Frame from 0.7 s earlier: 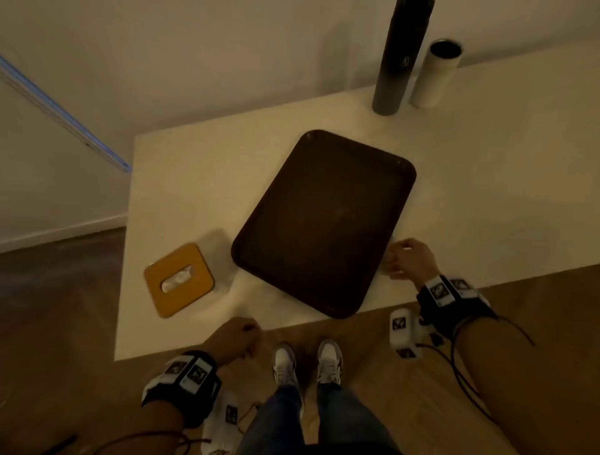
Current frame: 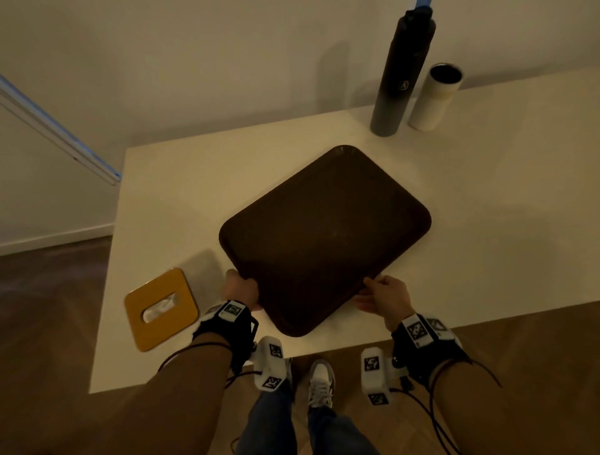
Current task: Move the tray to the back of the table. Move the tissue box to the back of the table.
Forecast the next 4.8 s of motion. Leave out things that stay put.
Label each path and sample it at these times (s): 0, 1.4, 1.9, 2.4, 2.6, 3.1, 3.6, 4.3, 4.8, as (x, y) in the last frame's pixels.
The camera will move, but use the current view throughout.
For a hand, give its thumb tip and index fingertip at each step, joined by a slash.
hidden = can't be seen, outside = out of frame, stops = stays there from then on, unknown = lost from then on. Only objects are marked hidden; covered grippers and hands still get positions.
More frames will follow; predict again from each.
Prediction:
dark brown tray: (324, 239) (294, 171) (293, 168) (293, 167) (295, 162) stops
orange-topped tissue box: (160, 309) (160, 309) (160, 309) (160, 309) (160, 309) (160, 309) (173, 306) (148, 193) (145, 158)
left hand: (251, 282)/(246, 278) (213, 174)/(215, 161) (213, 171)/(214, 159) (213, 171)/(209, 161) (199, 173)/(193, 171) (120, 248)/(128, 252) (131, 290)/(142, 292) (110, 173)/(118, 179) (110, 140)/(117, 146)
right hand: (366, 280)/(365, 284) (381, 183)/(376, 175) (382, 178)/(376, 171) (378, 172)/(385, 171) (373, 165)/(387, 165) (232, 263)/(234, 271) (188, 304)/(196, 294) (155, 182)/(163, 184) (148, 143)/(156, 149)

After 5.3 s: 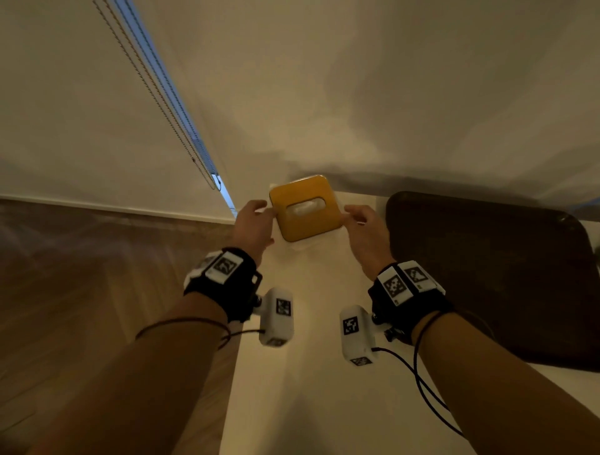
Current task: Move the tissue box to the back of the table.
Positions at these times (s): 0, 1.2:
orange-topped tissue box: (306, 207) (298, 197)
left hand: (275, 205)/(270, 201) (268, 201)/(269, 183)
right hand: (343, 213)/(343, 206) (325, 216)/(327, 195)

